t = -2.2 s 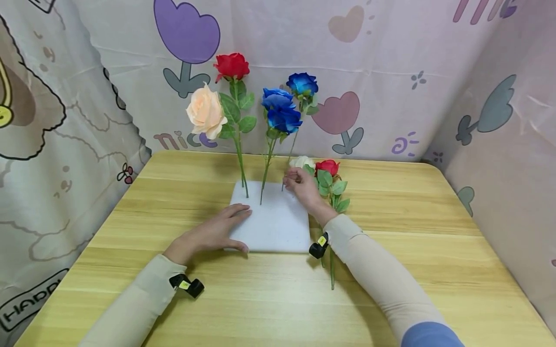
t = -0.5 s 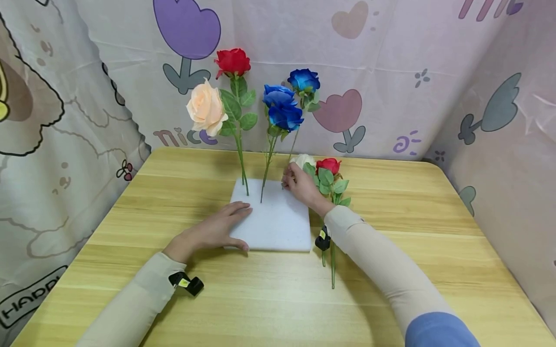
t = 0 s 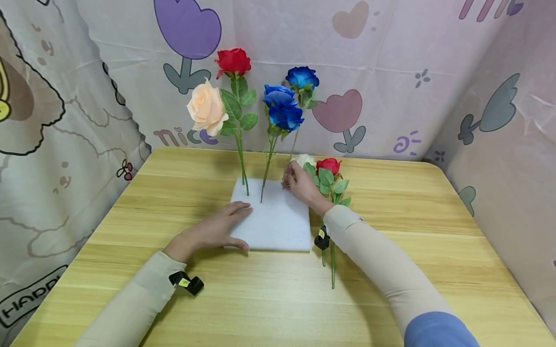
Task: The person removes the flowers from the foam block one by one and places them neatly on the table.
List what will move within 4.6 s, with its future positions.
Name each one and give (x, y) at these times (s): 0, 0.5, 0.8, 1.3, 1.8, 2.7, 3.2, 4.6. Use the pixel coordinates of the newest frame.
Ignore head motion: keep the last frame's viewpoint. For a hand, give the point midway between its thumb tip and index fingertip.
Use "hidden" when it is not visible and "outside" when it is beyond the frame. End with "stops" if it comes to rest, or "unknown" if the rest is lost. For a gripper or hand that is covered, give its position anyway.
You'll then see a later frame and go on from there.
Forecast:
blue rose with light-blue shaded petals: (301, 86) (305, 82) (311, 77) (311, 73) (296, 70) (323, 73) (334, 78) (357, 111)
right hand: (280, 174) (280, 172) (282, 169) (286, 169) (294, 169) (319, 171) (332, 177) (360, 205)

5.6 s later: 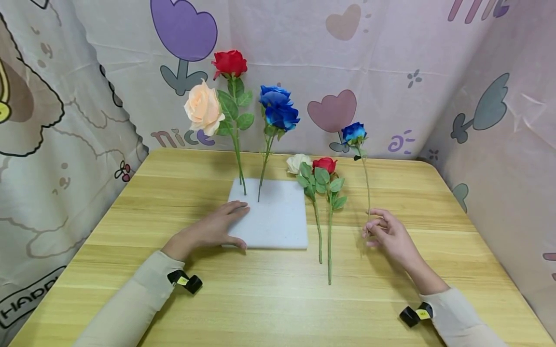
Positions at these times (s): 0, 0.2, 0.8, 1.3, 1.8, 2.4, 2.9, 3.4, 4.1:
blue rose with light-blue shaded petals: (355, 139) (352, 144) (348, 158) (345, 164) (345, 168) (351, 171) (352, 174) (345, 173) (344, 172)
right hand: (364, 220) (364, 223) (364, 230) (363, 233) (360, 233) (354, 235) (352, 237) (351, 237) (345, 222)

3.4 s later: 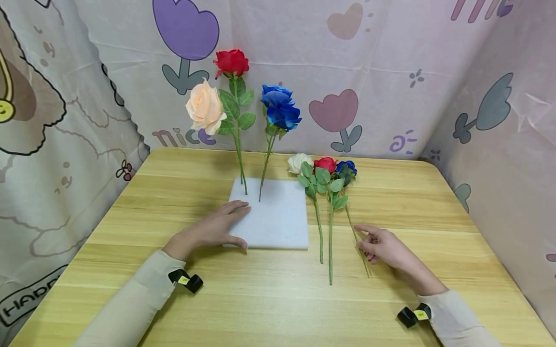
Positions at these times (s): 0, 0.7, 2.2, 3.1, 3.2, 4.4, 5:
right hand: (352, 237) (346, 222) (294, 195) (270, 184) (269, 184) (259, 183) (252, 184)

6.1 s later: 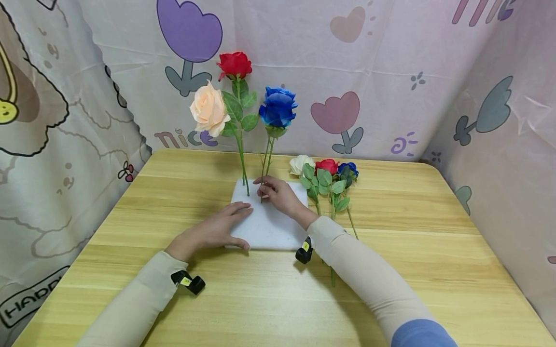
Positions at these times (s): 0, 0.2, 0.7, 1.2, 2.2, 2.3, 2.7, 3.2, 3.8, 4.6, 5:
large dark blue rose: (277, 116) (281, 112) (278, 111) (281, 111) (302, 112) (304, 112) (308, 116) (327, 117) (351, 118) (371, 132) (379, 141)
right hand: (251, 186) (252, 183) (252, 184) (260, 183) (282, 186) (284, 187) (294, 191) (308, 193) (327, 196) (353, 207) (362, 214)

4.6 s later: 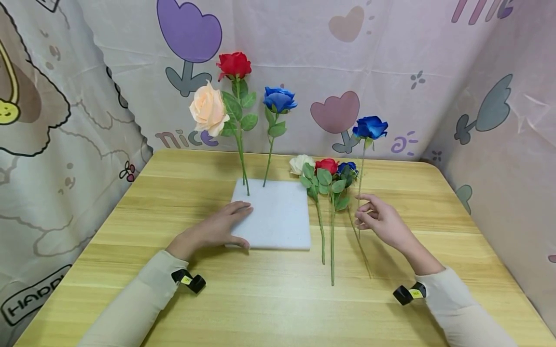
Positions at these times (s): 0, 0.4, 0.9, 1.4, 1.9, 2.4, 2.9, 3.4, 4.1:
large dark blue rose: (370, 131) (378, 140) (378, 153) (373, 165) (369, 171) (367, 179) stops
right hand: (352, 206) (362, 213) (368, 221) (370, 227) (369, 231) (368, 231) (365, 232) (366, 230) (356, 216)

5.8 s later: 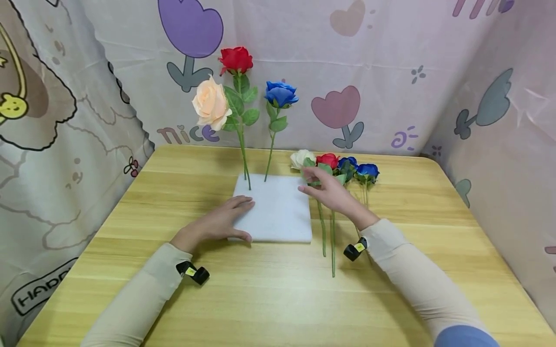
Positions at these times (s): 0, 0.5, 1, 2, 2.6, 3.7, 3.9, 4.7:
blue rose with leafy stem: (281, 96) (281, 96) (281, 96) (281, 96) (281, 98) (265, 99) (266, 99) (275, 95)
right hand: (295, 177) (285, 170) (276, 165) (267, 166) (264, 166) (257, 167) (258, 166) (261, 163)

